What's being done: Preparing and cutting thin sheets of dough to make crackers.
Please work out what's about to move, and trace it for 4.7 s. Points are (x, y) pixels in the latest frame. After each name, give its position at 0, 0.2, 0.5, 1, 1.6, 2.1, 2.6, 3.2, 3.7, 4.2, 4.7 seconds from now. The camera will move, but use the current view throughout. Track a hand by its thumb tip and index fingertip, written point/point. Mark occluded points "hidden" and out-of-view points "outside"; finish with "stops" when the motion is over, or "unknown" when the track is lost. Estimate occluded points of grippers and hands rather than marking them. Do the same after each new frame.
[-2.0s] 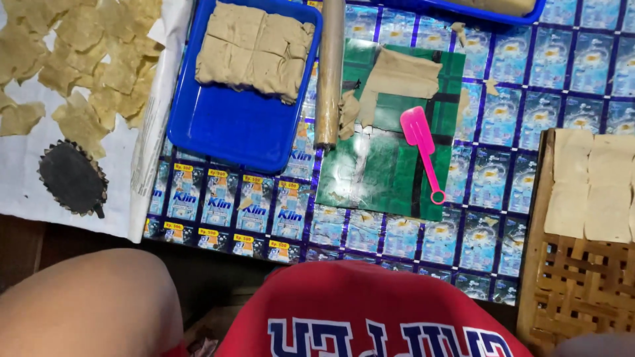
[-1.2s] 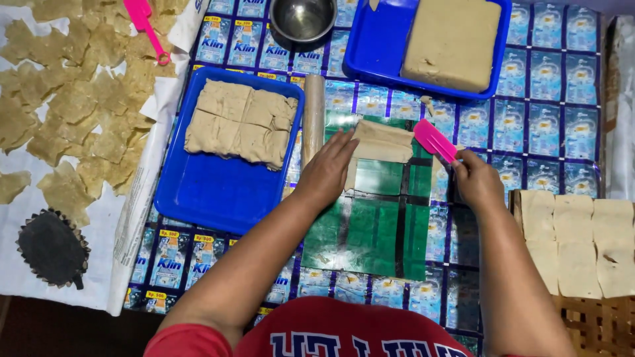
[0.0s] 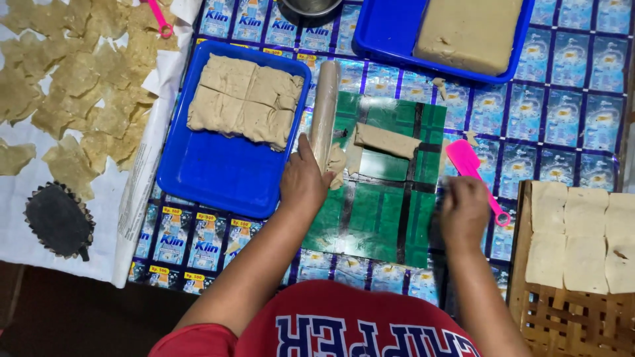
plastic-wrapped rolling pin: (323, 119) (323, 121) (320, 137) (337, 115) (381, 137) (385, 133) (377, 135) (380, 142) (376, 154) (375, 168) (372, 192)
beige working piece of dough: (386, 141) (386, 141) (390, 146) (384, 138) (384, 128) (385, 119) (378, 121) (380, 126) (380, 135) (376, 151) (377, 167)
left hand: (331, 177)/(301, 140) (329, 170)/(302, 151) (323, 182)/(305, 163) (325, 176)/(306, 145) (348, 149)/(355, 120) (350, 108)/(343, 112) (342, 105)/(337, 108) (341, 109)/(341, 82) (341, 134)/(338, 111) (343, 144)/(337, 118) (343, 184)/(332, 161)
right hand: (444, 191)/(443, 182) (366, 182)/(366, 170) (368, 153)/(371, 153) (403, 157)/(411, 144) (415, 124)/(430, 125) (424, 114)/(430, 118) (424, 121)/(429, 122) (426, 100)/(439, 69) (421, 135)/(423, 111) (412, 136)/(426, 111) (411, 179)/(426, 159)

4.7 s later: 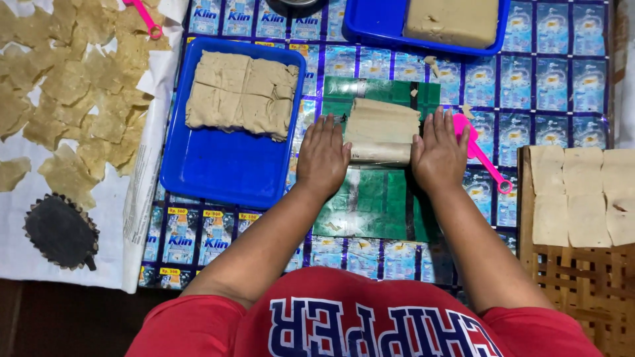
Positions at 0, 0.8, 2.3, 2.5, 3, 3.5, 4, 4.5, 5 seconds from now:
pink plastic spatula: (477, 150) (477, 150) (477, 150) (477, 150) (477, 150) (477, 150) (480, 147) (464, 167) (424, 198)
plastic-wrapped rolling pin: (379, 152) (385, 119) (387, 130) (387, 122) (385, 120) (386, 142) (331, 75) (334, 83) (335, 84)
left hand: (350, 144)/(339, 124) (352, 77)/(342, 59) (361, 110)/(349, 92) (356, 91)/(345, 71) (354, 88)/(345, 63) (364, 150)/(358, 116) (341, 131)/(315, 105) (348, 155)/(339, 123) (348, 155)/(339, 125)
right hand: (416, 135)/(428, 115) (426, 73)/(441, 43) (419, 106)/(427, 84) (419, 86)/(429, 62) (417, 81)/(429, 56) (419, 140)/(425, 113) (470, 164)/(477, 131) (465, 161)/(467, 152) (420, 189)/(433, 185)

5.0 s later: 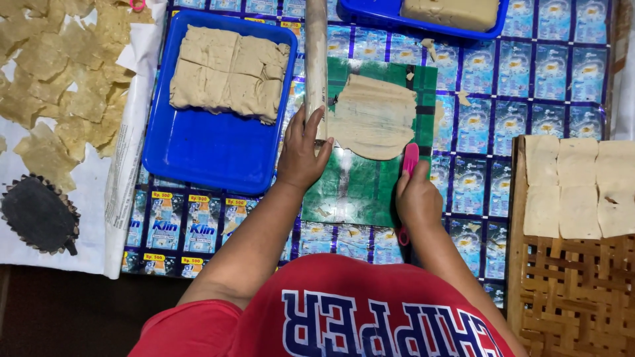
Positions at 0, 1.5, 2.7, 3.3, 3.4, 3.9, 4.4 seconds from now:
pink plastic spatula: (408, 183) (409, 138) (474, 118) (444, 111) (440, 108) (397, 110) (373, 200)
right hand: (404, 175)/(418, 171) (407, 126)/(420, 121) (451, 119)/(451, 120) (420, 112)/(420, 113) (412, 118)/(416, 113) (381, 110)/(378, 108) (368, 187)/(377, 184)

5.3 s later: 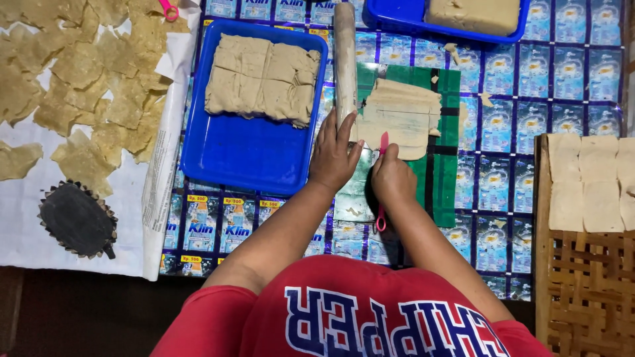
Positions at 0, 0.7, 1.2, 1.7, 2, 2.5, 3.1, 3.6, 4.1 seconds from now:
pink plastic spatula: (382, 176) (390, 143) (487, 146) (466, 135) (449, 134) (460, 128) (480, 111) (464, 168) (413, 160)
small dough scrap: hidden hidden hidden hidden hidden (410, 143) (410, 143) (412, 141) (380, 125)
left hand: (362, 142)/(354, 113) (362, 142)/(355, 113) (359, 137)/(367, 118) (393, 175)/(405, 157) (395, 173)/(404, 156) (393, 173)/(404, 156) (402, 150)/(403, 145) (401, 151)/(402, 138) (391, 128)/(381, 119)
right hand: (381, 158)/(389, 157) (387, 125)/(395, 126) (469, 143)/(463, 138) (444, 132)/(438, 132) (423, 132)/(422, 135) (455, 136)/(450, 121) (458, 102)/(457, 98) (447, 156)/(453, 161) (417, 160)/(415, 147)

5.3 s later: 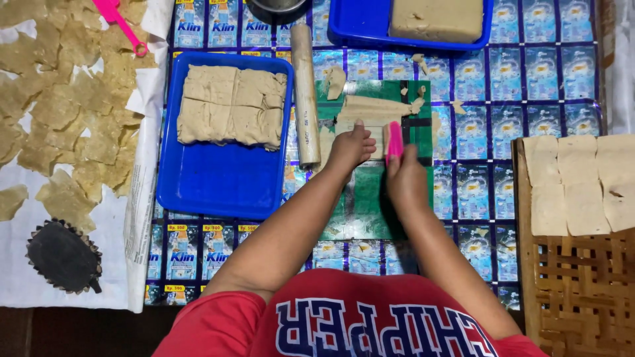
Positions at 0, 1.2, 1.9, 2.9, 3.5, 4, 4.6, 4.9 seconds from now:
pink plastic spatula: (395, 159) (441, 179) (441, 179) (441, 179) (441, 179) (447, 173) (410, 197) (429, 173)
beige working piece of dough: (366, 110) (366, 110) (366, 110) (366, 110) (366, 110) (366, 110) (366, 110) (391, 122)
thin cut dough square: (377, 142) (501, 192) outside outside outside outside hidden hidden
left hand: (356, 119)/(368, 133) (486, 176)/(485, 171) outside outside (599, 221)/(627, 207) (380, 190)/(384, 169) (359, 171)/(363, 158) (358, 172)/(361, 158)
right hand: (390, 158)/(396, 159) (560, 198)/(533, 191) outside outside outside (450, 196)/(458, 174) (416, 211)/(404, 193) (434, 188)/(425, 170)

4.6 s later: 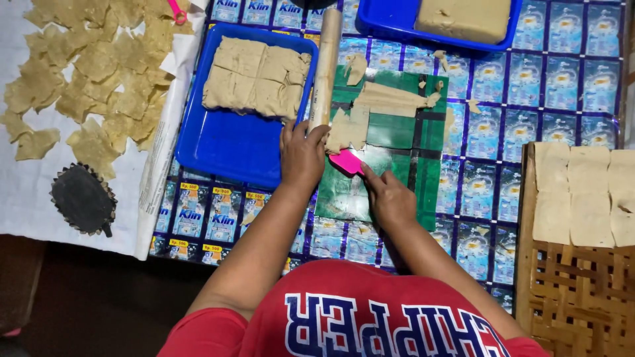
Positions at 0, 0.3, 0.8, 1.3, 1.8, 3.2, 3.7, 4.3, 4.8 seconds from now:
pink plastic spatula: (369, 177) (389, 155) (377, 155) (370, 156) (360, 149) (412, 121) (407, 114) (449, 121) (429, 120)
beige working piece of dough: (369, 104) (366, 106) (364, 108) (366, 105) (368, 106) (383, 95) (381, 95) (390, 97) (391, 99)
small dough scrap: (355, 68) (355, 68) (355, 68) (355, 68) (355, 68) (355, 68) (355, 68) (355, 61) (368, 68)
left hand: (323, 144)/(328, 132) (321, 145)/(324, 131) (320, 143)/(323, 131) (321, 141)/(323, 131) (321, 141)/(322, 130) (327, 146)/(325, 131) (327, 148)/(327, 130) (353, 86)/(360, 64) (366, 67)/(373, 53)
right hand: (370, 188)/(362, 170) (389, 167)/(383, 150) (378, 172)/(374, 156) (372, 172)/(368, 155) (364, 162)/(360, 144) (415, 138)/(415, 121) (408, 135)/(399, 113) (449, 130)/(446, 115) (441, 137)/(432, 117)

